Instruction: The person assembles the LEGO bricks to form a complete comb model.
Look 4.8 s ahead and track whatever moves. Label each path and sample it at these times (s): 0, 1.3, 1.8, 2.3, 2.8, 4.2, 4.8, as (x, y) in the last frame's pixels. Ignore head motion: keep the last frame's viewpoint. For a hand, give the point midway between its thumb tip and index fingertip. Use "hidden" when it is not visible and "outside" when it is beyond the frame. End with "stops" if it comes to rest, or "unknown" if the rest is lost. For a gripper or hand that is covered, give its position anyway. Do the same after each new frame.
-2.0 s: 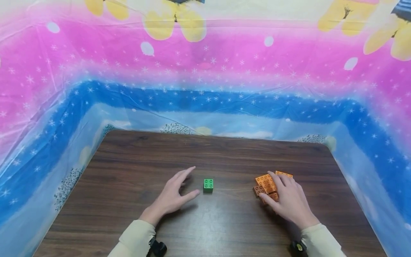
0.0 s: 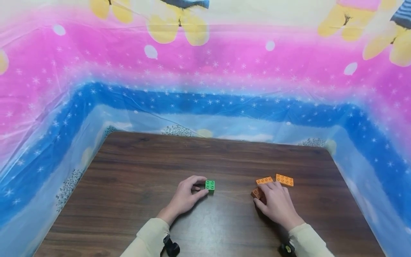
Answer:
small brown square LEGO plate: (256, 193) (247, 183) (237, 180) (228, 181) (220, 182) (212, 182) (211, 182)
right hand: (250, 190) (240, 180) (230, 178) (223, 178) (216, 179) (208, 180) (206, 180)

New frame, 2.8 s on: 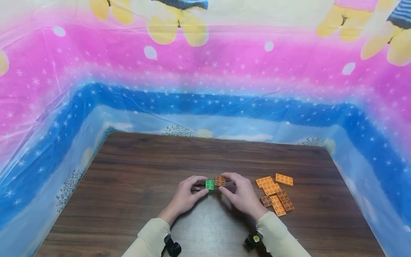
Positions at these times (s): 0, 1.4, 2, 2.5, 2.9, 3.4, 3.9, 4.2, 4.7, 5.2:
small brown square LEGO plate: (220, 181) (212, 182) stops
right hand: (216, 179) (208, 180) stops

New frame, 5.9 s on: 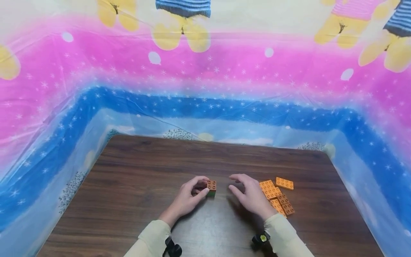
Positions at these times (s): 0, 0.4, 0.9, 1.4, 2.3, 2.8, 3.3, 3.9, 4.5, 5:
orange rectangular LEGO plate: (285, 183) (285, 183) (285, 183) (285, 183) (285, 183) (284, 182) (285, 182) (284, 181) (275, 178) (263, 178)
right hand: (225, 179) (242, 176) (264, 176) (275, 177) (277, 180) (278, 181) (278, 179) (277, 179) (268, 176) (258, 176)

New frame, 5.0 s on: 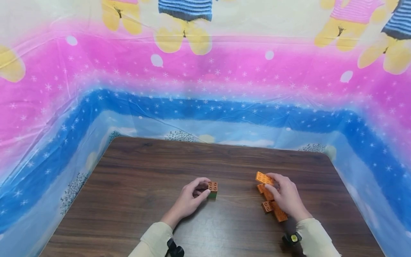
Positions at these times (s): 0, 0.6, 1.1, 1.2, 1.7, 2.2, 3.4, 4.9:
orange rectangular LEGO plate: (265, 179) (251, 181) (240, 181) (239, 181) (233, 183) (224, 184) (218, 184) (218, 185)
right hand: (259, 178) (244, 179) (235, 180) (234, 180) (228, 181) (220, 182) (213, 183) (213, 182)

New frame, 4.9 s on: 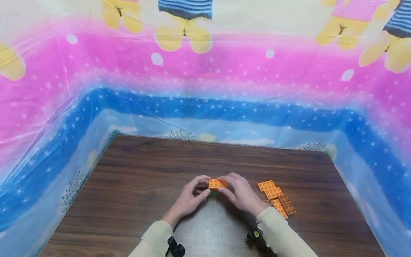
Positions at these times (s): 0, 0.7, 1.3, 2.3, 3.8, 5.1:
right hand: (214, 181) (214, 181) (211, 181) (211, 181) (241, 184) (255, 198)

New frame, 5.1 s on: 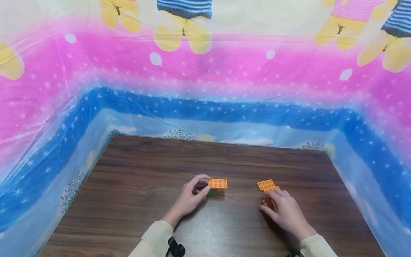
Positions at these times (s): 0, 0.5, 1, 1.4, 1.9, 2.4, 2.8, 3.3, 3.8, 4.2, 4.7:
small brown square LEGO plate: (266, 203) (266, 203) (266, 204) (265, 203) (263, 202) (262, 196) (260, 194) (258, 190) (256, 187) (251, 184) (244, 183)
right hand: (255, 197) (257, 200) (255, 201) (254, 201) (254, 198) (252, 192) (250, 190) (248, 186) (246, 184) (242, 181) (236, 180)

